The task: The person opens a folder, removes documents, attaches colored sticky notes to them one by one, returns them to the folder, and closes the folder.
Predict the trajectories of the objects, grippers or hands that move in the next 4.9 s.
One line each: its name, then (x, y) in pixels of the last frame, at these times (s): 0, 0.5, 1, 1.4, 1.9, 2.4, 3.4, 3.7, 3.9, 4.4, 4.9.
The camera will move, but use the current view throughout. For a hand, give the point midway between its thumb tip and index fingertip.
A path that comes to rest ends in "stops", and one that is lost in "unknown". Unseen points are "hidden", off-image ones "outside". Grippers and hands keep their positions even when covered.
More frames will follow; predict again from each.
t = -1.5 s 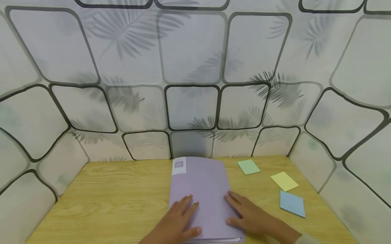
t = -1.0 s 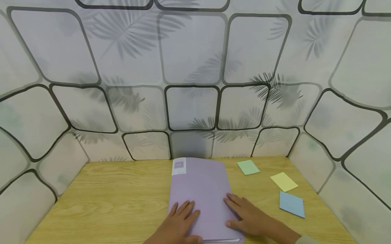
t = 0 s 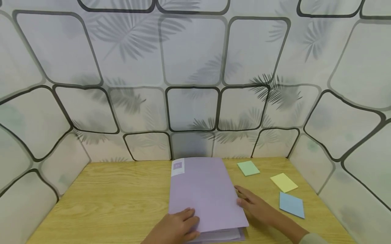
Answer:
purple folder: (203, 194) (202, 187) (184, 184) (169, 195) (160, 196) (159, 198) stops
left hand: (198, 229) (193, 221) (170, 213) (157, 217) (134, 218) unknown
right hand: (236, 191) (227, 207) (225, 214) stops

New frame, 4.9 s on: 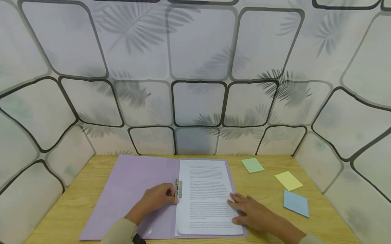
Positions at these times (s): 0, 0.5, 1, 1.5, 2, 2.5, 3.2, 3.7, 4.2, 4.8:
purple folder: (161, 195) (160, 194) (159, 194) (159, 194) (159, 194) (158, 194) (158, 195) (158, 194) (158, 191) (132, 192)
left hand: (176, 199) (176, 187) (174, 179) (176, 173) (177, 173) (169, 188) (141, 229) (145, 220) (139, 216) (114, 217)

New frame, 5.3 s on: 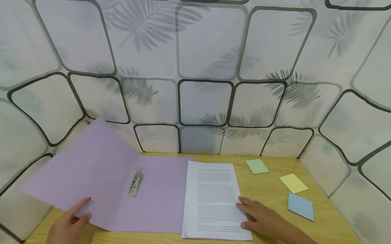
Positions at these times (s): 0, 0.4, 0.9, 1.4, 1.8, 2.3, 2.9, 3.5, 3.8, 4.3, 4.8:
purple folder: (116, 186) (101, 180) (94, 178) stops
left hand: (91, 205) (69, 199) (60, 197) (55, 195) (53, 192) (43, 193) (139, 186) (189, 209) (189, 214) (190, 218) (188, 216)

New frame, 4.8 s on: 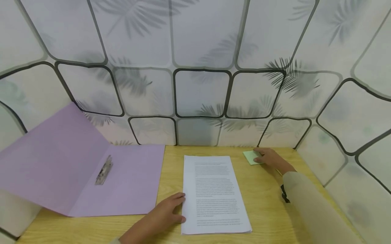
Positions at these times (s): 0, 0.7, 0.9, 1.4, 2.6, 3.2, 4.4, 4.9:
green sticky note pad: (252, 157) (253, 160) (254, 162) (251, 167) (212, 193) (212, 196) (212, 203) (211, 207)
left hand: (186, 208) (187, 209) (187, 209) (188, 208) (203, 182) (203, 184) (204, 190) (204, 192)
right hand: (253, 153) (252, 156) (253, 156) (252, 159) (223, 191) (217, 203) (215, 202) (212, 198)

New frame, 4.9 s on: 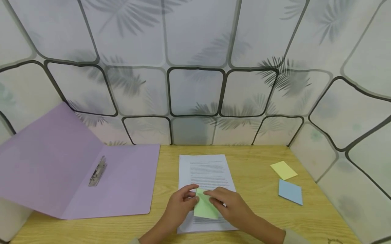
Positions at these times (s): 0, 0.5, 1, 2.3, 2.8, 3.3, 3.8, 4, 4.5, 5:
green sticky note pad: (205, 205) (202, 201) (199, 198) (129, 233) (129, 229) stops
single green sticky note: (208, 203) (210, 196) (214, 190) (221, 187) (220, 190) (211, 196) (203, 193) (203, 193) (201, 200) (198, 200)
left hand: (199, 191) (194, 189) (187, 187) (123, 227) (143, 213) (199, 190) (198, 185) (197, 187) (194, 186) (190, 188)
right hand: (207, 197) (212, 194) (219, 190) (228, 187) (225, 190) (215, 196) (203, 205) (198, 208) (210, 188) (206, 187)

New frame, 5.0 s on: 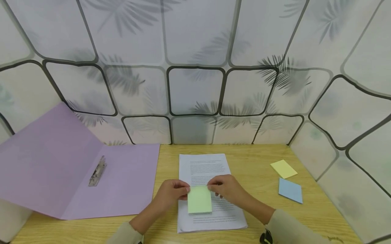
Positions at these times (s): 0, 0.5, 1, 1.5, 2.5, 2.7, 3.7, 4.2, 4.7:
yellow sticky note pad: (284, 169) (284, 169) (284, 169) (284, 169) (284, 169) (284, 169) (281, 168) (282, 168) (269, 165)
right hand: (207, 187) (202, 191) (202, 192) (198, 191) (221, 194) (225, 194) (284, 166) (286, 166) (274, 157)

